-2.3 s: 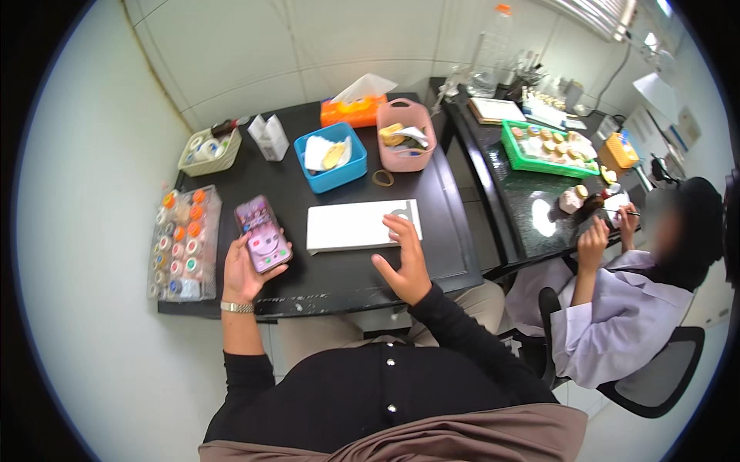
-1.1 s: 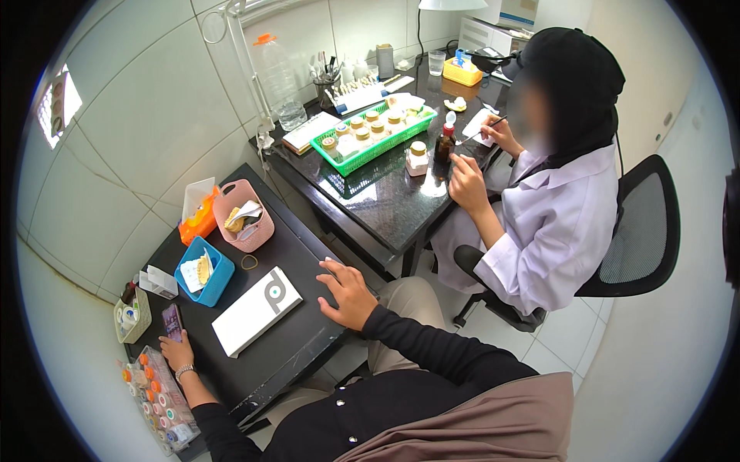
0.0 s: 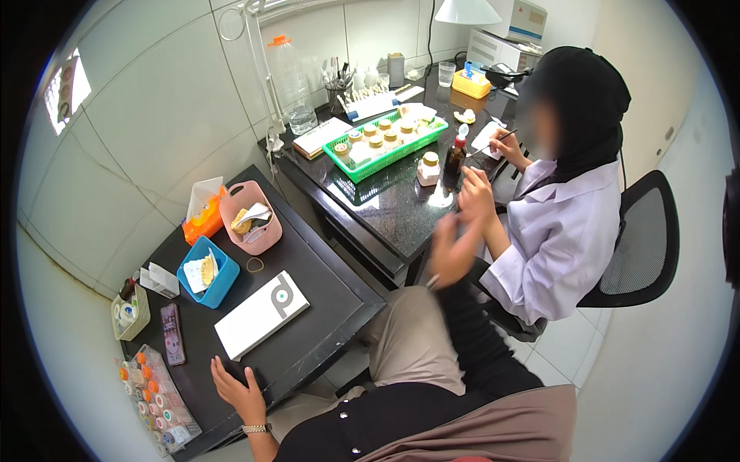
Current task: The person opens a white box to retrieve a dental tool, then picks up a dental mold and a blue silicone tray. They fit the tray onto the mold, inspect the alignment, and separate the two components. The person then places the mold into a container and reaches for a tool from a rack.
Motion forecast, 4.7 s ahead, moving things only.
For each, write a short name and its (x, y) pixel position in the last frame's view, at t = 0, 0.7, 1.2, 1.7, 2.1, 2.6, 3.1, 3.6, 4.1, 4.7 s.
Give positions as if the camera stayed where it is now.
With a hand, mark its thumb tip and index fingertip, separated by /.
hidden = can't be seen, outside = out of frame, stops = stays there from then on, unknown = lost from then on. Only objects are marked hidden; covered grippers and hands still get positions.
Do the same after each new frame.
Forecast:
left hand: (245, 370)/(216, 359) (241, 368)/(218, 358) (242, 364)/(219, 354) (242, 369)/(220, 359) (243, 370)/(220, 359) (244, 369)/(222, 359) (349, 300)/(340, 295) (411, 412)/(412, 405) (254, 387)/(256, 384) (245, 379)/(241, 375)
right hand: (445, 219)/(466, 198) (494, 163)/(489, 156) (501, 169)/(494, 164) (423, 213)/(428, 215) (376, 98)/(370, 81) (394, 86)/(390, 76) (194, 189)/(195, 186) (227, 100)/(226, 110) (472, 174)/(484, 168) (449, 157)/(468, 147)

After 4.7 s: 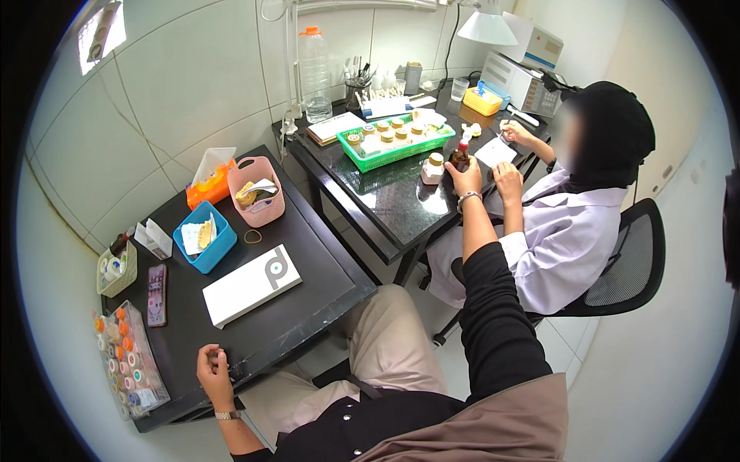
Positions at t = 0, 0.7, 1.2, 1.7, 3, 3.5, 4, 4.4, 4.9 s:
brown glass bottle with red cap: (459, 159) (451, 158) (451, 161) (452, 161) (451, 163) (449, 164) (454, 173) (360, 234) (302, 269)
right hand: (446, 164)/(464, 156) (442, 167)/(459, 156) (441, 172)/(460, 159) (442, 171)/(460, 161) (450, 171)/(461, 160) (449, 162)/(457, 158) (464, 160)/(461, 158) (455, 178)/(392, 174) (431, 187)/(357, 185)

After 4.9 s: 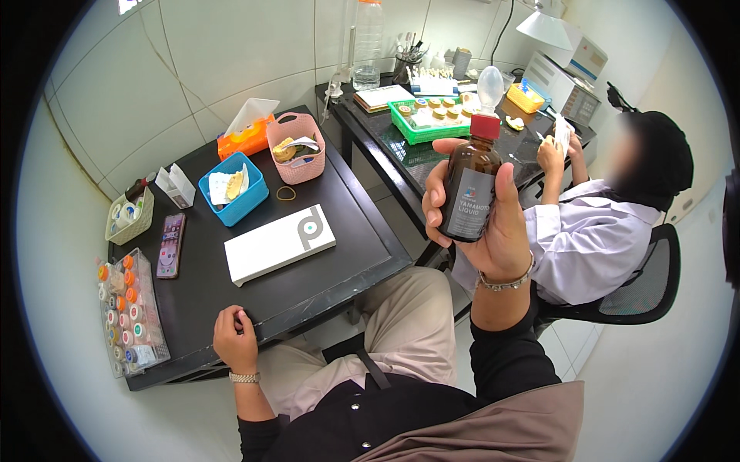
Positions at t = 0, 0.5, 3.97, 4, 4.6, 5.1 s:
brown glass bottle with red cap: (472, 187) (472, 187) (448, 159) stops
right hand: (516, 158)/(442, 142) (523, 160)/(438, 142) (432, 167)/(453, 151) stops

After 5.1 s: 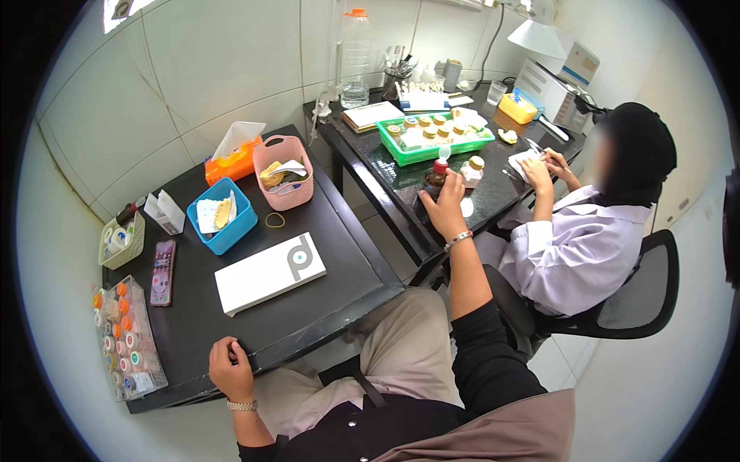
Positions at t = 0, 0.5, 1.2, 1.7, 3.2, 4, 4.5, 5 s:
smartphone: (163, 273) (163, 273) (163, 273) (163, 273) (160, 251) (150, 251) (150, 250) (148, 245)
left hand: (234, 344)/(234, 344) (237, 343)/(236, 343) (250, 314)/(217, 263) (256, 317)/(237, 271) (170, 265)/(148, 246) (179, 221)/(145, 216) (181, 236)/(151, 236) (203, 255)/(181, 254)
right hand: (423, 194)/(442, 168) (439, 186)/(459, 161) (291, 292)/(270, 250) (301, 276)/(297, 236) (323, 258)/(335, 252) stops

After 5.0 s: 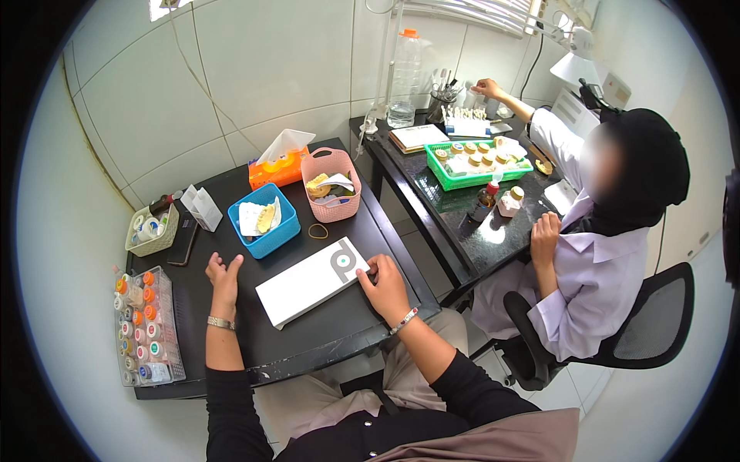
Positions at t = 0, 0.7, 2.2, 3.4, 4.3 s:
left hand: (238, 256)/(215, 252) (310, 315)/(300, 274) (308, 307)/(301, 277) (306, 319)/(295, 272) (300, 322)/(297, 277)
right hand: (360, 271)/(371, 268) (362, 270)/(373, 268) (368, 287)/(375, 270) (365, 268)/(375, 273) (359, 281)/(372, 274)

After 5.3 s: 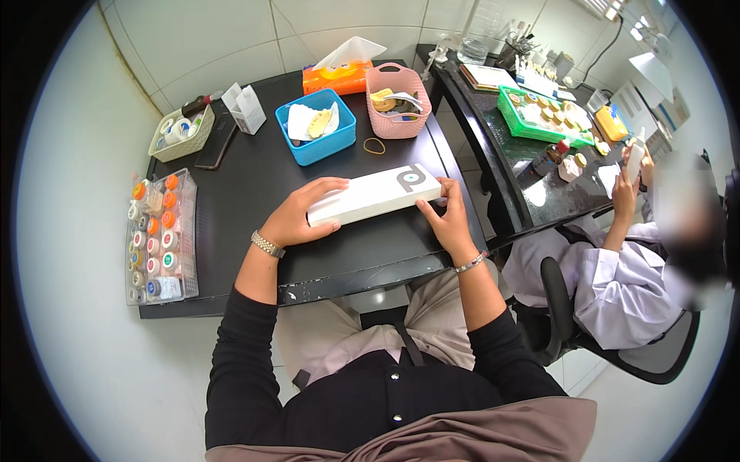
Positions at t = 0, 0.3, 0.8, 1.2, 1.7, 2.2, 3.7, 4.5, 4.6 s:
flat white box with logo: (375, 195) (381, 197) (380, 196) (375, 197) (380, 194) (386, 194) (385, 198) (382, 178) (382, 179)
left hand: (337, 227)/(346, 188) (344, 242)/(361, 204) (344, 258)/(367, 198) (323, 228)/(342, 186) (323, 207)/(339, 185) (347, 247)/(359, 187) (350, 251)/(359, 183) (325, 180)/(330, 162) (328, 187)/(330, 165)
right hand: (419, 201)/(436, 186) (425, 200)/(444, 190) (421, 197)/(444, 186) (337, 243)/(362, 197) (359, 243)/(367, 199) (426, 180)/(448, 175) (433, 173)/(451, 179) (432, 174)/(452, 160) (431, 174)/(451, 157)

